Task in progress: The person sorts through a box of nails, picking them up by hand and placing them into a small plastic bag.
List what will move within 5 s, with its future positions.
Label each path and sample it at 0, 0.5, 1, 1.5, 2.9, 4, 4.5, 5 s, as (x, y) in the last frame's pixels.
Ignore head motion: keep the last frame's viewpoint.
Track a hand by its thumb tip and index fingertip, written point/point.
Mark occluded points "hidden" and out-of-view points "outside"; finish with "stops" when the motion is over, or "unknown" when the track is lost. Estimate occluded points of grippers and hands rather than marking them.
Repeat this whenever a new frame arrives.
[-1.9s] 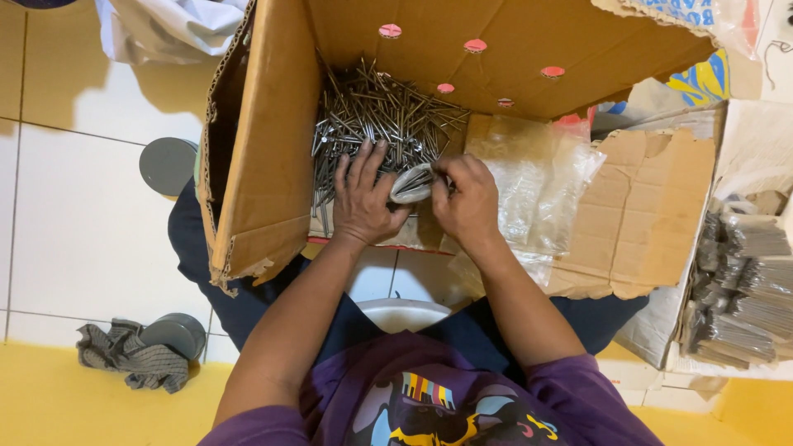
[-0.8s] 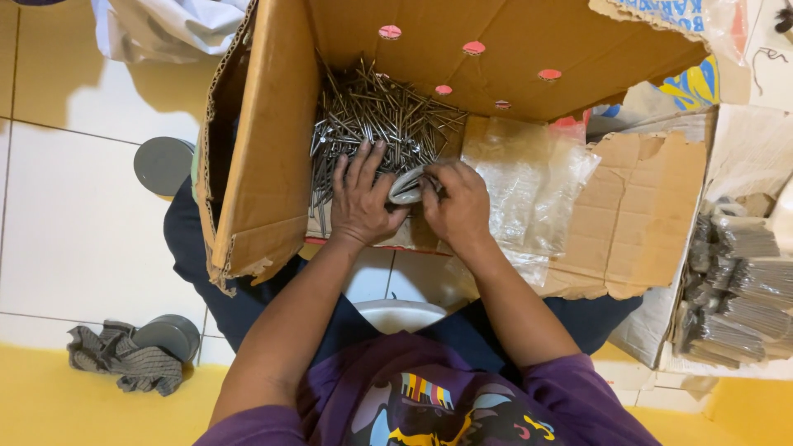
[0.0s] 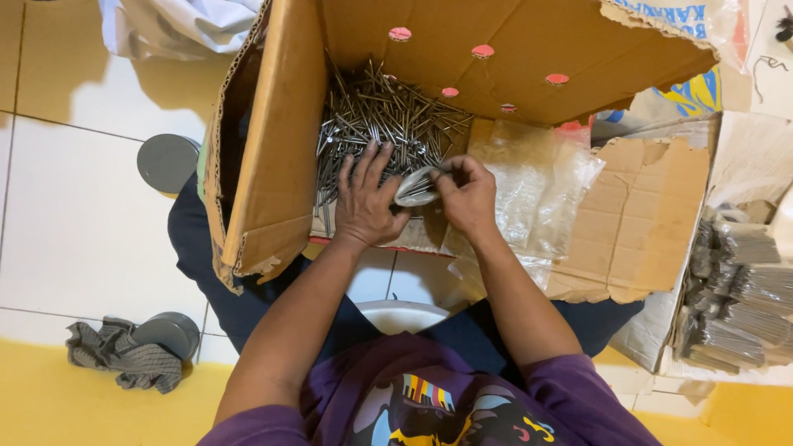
right hand: (433, 173)/(439, 167) (416, 164)/(416, 151) (438, 171)/(432, 161) (461, 166)/(462, 156) (433, 180)/(435, 170) (420, 165)/(421, 153) (459, 159)/(450, 148) (466, 169)/(456, 164)

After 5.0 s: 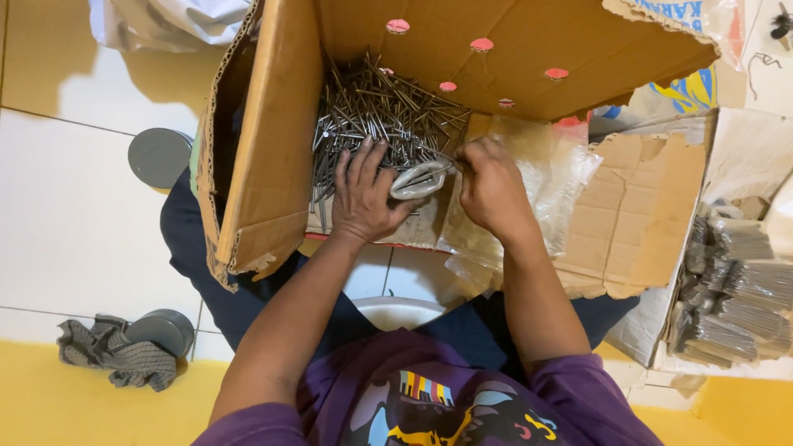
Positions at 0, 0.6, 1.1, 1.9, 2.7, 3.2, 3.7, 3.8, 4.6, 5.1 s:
right hand: (465, 165)/(454, 160) (441, 184)/(430, 169) (449, 171)/(447, 128) (445, 189)/(437, 141) (449, 157)/(454, 145) (421, 180)/(422, 175) (429, 173)/(432, 160) (431, 174)/(434, 163) (423, 143)/(424, 133) (428, 170)/(431, 161)

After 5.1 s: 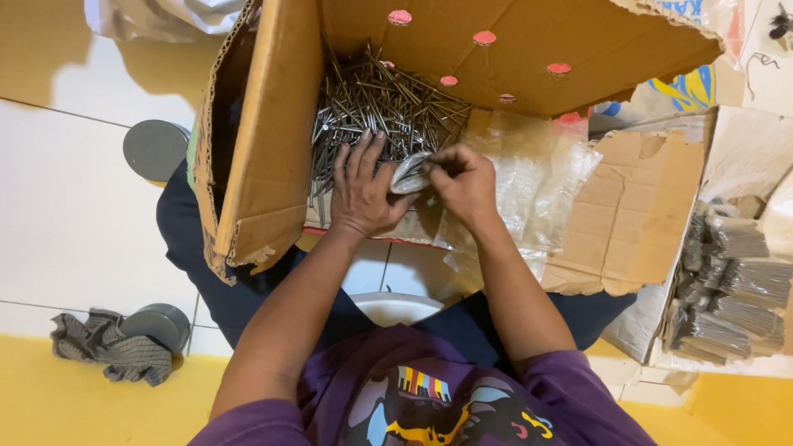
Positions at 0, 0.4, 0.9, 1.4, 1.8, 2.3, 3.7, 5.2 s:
small clear plastic bag of nails: (411, 175) (413, 174) (414, 178) (413, 171) (415, 169) (421, 170) (419, 164) (435, 164)
left hand: (423, 193)/(394, 168) (420, 189)/(394, 169) (408, 184)/(397, 169) (404, 186)/(389, 165) (401, 181)/(391, 182) (409, 178)/(399, 164) (401, 191)/(401, 144) (412, 159)/(411, 150)
right hand: (428, 167)/(431, 158) (433, 174)/(428, 165) (428, 167)/(431, 151) (430, 166)/(439, 148) (427, 168)/(435, 156) (439, 170)/(442, 164) (440, 158)/(453, 145) (465, 168)/(465, 161)

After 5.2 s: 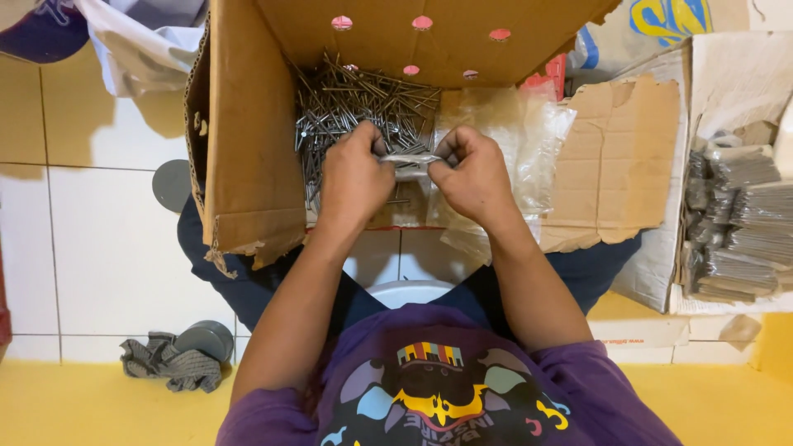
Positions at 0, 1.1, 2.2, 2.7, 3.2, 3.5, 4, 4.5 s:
left hand: (385, 164)/(382, 156) (390, 167)/(389, 155) (415, 206)/(394, 139) (403, 191)/(395, 165) (397, 188)/(396, 172) (401, 186)/(398, 169) (407, 167)/(403, 162) (402, 164)/(398, 157)
right hand: (438, 164)/(437, 157) (445, 163)/(444, 156) (443, 172)/(438, 162) (441, 172)/(442, 164) (448, 169)/(447, 163) (441, 161)/(441, 153) (427, 178)/(433, 147) (429, 165)/(428, 153)

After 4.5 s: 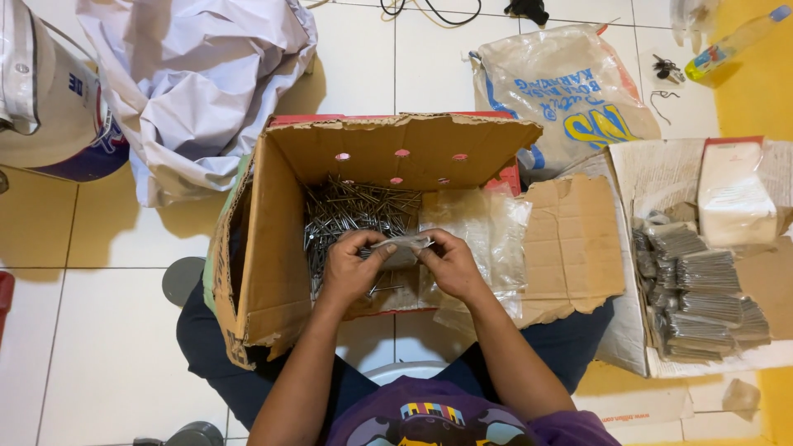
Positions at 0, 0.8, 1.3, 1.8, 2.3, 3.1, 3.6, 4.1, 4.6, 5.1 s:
left hand: (390, 248)/(386, 242) (392, 252)/(386, 244) (387, 253)/(386, 246) (382, 246)/(384, 246) (380, 248)/(374, 240) (377, 256)/(380, 253) (380, 257)/(382, 253) (380, 256)/(380, 251) (380, 251)/(378, 245) (390, 271)/(392, 246)

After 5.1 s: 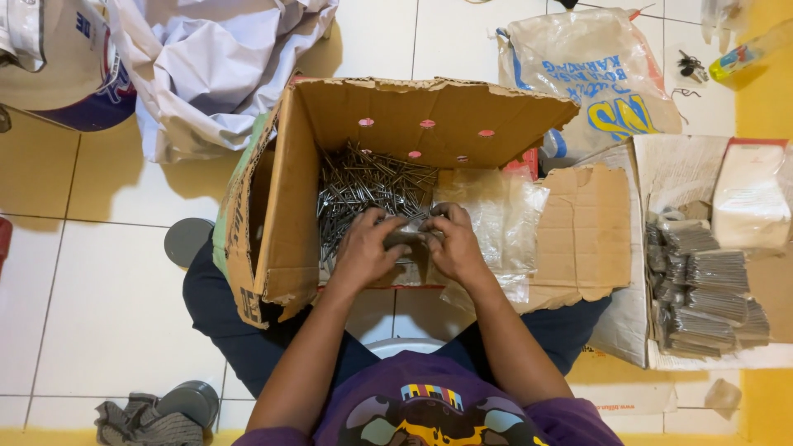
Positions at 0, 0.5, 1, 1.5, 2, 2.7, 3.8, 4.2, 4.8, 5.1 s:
left hand: (400, 251)/(404, 225) (394, 244)/(399, 235) (400, 235)/(400, 226) (397, 233)/(398, 224) (394, 225)/(393, 219) (395, 230)/(392, 224) (398, 250)/(398, 246) (399, 244)/(398, 242) (401, 245)/(404, 242) (394, 245)/(396, 245)
right hand: (423, 236)/(424, 231) (426, 235)/(421, 230) (429, 222)/(432, 217) (429, 238)/(423, 223) (433, 232)/(424, 230) (427, 229)/(430, 218) (426, 237)/(423, 225) (425, 245)/(420, 227) (422, 244)/(423, 238) (424, 248)/(424, 241)

